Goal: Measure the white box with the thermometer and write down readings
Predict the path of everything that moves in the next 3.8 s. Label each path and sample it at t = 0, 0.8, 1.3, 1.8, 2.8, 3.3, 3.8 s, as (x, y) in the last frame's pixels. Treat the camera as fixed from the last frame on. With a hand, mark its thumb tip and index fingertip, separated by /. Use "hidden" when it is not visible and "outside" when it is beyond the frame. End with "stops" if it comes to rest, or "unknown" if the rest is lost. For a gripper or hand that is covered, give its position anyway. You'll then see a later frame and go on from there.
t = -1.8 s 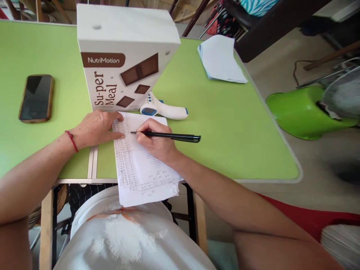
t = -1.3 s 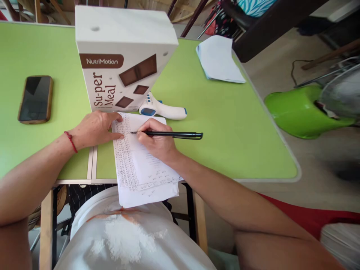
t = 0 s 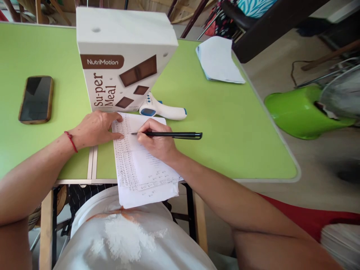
white NutriMotion box: (124, 66) (124, 66) (120, 68) (124, 76) (133, 98) stops
white and blue infrared thermometer: (160, 110) (160, 110) (158, 108) (177, 83) (162, 132) (155, 130) (155, 130)
black pen: (167, 135) (148, 139) stops
left hand: (119, 135)/(119, 122) (121, 123)/(118, 117) (116, 94)/(100, 66) unknown
right hand: (139, 134)/(143, 137) (163, 130)/(157, 132) (162, 114)/(161, 102) (168, 103)/(177, 85) (135, 153)/(141, 136) (130, 147)/(135, 135) (131, 146)/(135, 136)

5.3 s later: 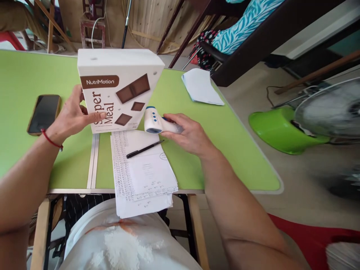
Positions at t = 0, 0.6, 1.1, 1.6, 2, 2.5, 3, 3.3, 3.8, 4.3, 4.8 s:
white NutriMotion box: (118, 92) (125, 101) (129, 101) (129, 101) (129, 101) (133, 99) (134, 96) stops
black pen: (145, 149) (145, 149) (141, 149) (194, 151) (166, 136) (163, 143) stops
left hand: (110, 117)/(99, 90) (115, 124)/(109, 98) (106, 155)/(90, 147) (120, 167)/(113, 141) (121, 162)/(106, 149) (110, 128)/(106, 111) (118, 139)/(107, 113) (118, 142)/(107, 111) (117, 142)/(107, 110) (121, 144)/(106, 111) (118, 145)/(108, 113)
right hand: (159, 133)/(159, 119) (157, 137)/(158, 127) (156, 143)/(151, 146) (165, 143)/(169, 144) (143, 139)/(145, 137) (139, 143)/(142, 142) (140, 141)/(143, 145) stops

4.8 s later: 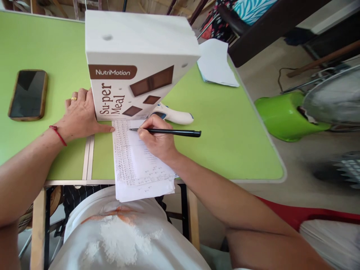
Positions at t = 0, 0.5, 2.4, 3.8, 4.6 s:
white NutriMotion box: (134, 73) (134, 73) (135, 76) (132, 103) (134, 101)
white and blue infrared thermometer: (170, 115) (170, 115) (170, 115) (173, 143) (156, 134)
black pen: (165, 131) (168, 131) (149, 147) (145, 143) (145, 143)
left hand: (115, 134)/(104, 96) (115, 133)/(104, 94) (121, 117)/(105, 72) (118, 128)/(123, 96) (114, 130)/(115, 99)
right hand: (141, 129)/(146, 134) (143, 129)/(146, 134) (163, 137)/(159, 144) (157, 168)/(150, 144) (135, 151)/(134, 145)

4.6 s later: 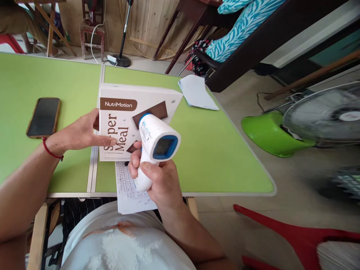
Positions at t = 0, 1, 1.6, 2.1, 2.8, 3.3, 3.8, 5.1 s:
white NutriMotion box: (134, 121) (134, 121) (133, 120) (122, 100) (124, 104) (127, 102) (128, 99) (129, 100)
white and blue infrared thermometer: (153, 148) (153, 148) (152, 147) (170, 129) (160, 134) (161, 137) stops
black pen: (145, 157) (145, 157) (145, 157) (145, 157) (145, 157) (221, 143) (164, 148) (163, 149)
left hand: (119, 144)/(119, 120) (119, 145)/(121, 123) (118, 145)/(120, 121) (113, 124)/(105, 98) (112, 128)/(108, 104) (110, 137)/(111, 115) stops
right hand: (136, 162)/(135, 157) (136, 161)/(135, 158) (139, 162)/(136, 152) (168, 140)/(169, 125) (163, 144)/(161, 136) (165, 145)/(169, 144) (140, 147)/(142, 150) (139, 148)/(141, 152)

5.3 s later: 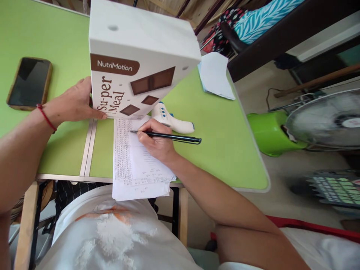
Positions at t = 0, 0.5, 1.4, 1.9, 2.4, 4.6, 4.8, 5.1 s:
white NutriMotion box: (136, 70) (136, 69) (135, 69) (134, 70) (134, 70) (129, 75) (130, 71) (135, 89)
white and blue infrared thermometer: (171, 121) (171, 121) (171, 121) (171, 121) (171, 121) (173, 106) (250, 82) (206, 116)
black pen: (166, 136) (168, 136) (169, 136) (170, 136) (169, 136) (149, 142) stops
left hand: (109, 117)/(111, 90) (110, 117)/(111, 89) (108, 117)/(112, 87) (107, 116)/(111, 84) (106, 115)/(109, 82) (114, 108)/(108, 78) (117, 109)/(112, 85) (122, 118)/(119, 96)
right hand: (140, 133)/(142, 138) (140, 133)/(143, 137) (142, 132)/(145, 137) (143, 131)/(145, 137) (142, 132)/(146, 137) (169, 119)/(172, 105) (209, 102)/(206, 94) (173, 141)/(166, 119)

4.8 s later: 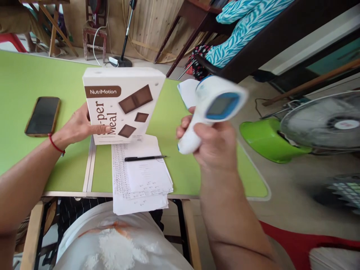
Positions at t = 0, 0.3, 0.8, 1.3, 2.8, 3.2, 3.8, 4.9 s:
white NutriMotion box: (121, 103) (127, 116) (127, 117) (128, 117) (123, 112) (123, 111) (119, 99) (121, 99)
white and blue infrared thermometer: (207, 109) (168, 138) (144, 138) (143, 139) (139, 137) (140, 136) (158, 133) (163, 135)
black pen: (145, 157) (145, 157) (145, 157) (145, 157) (145, 157) (145, 157) (145, 157) (164, 147)
left hand: (113, 132)/(109, 113) (118, 139)/(115, 121) (116, 142)/(115, 124) (117, 143)/(117, 122) (115, 142)/(118, 124) (113, 142)/(116, 123) (110, 129)/(109, 105) (107, 136)/(107, 119)
right hand: (184, 122)/(182, 116) (154, 155)/(150, 139) (130, 152)/(132, 150) (128, 151)/(130, 147) (123, 148)/(125, 141) (122, 148)/(124, 139) (155, 144)/(159, 129) (136, 148)/(137, 148)

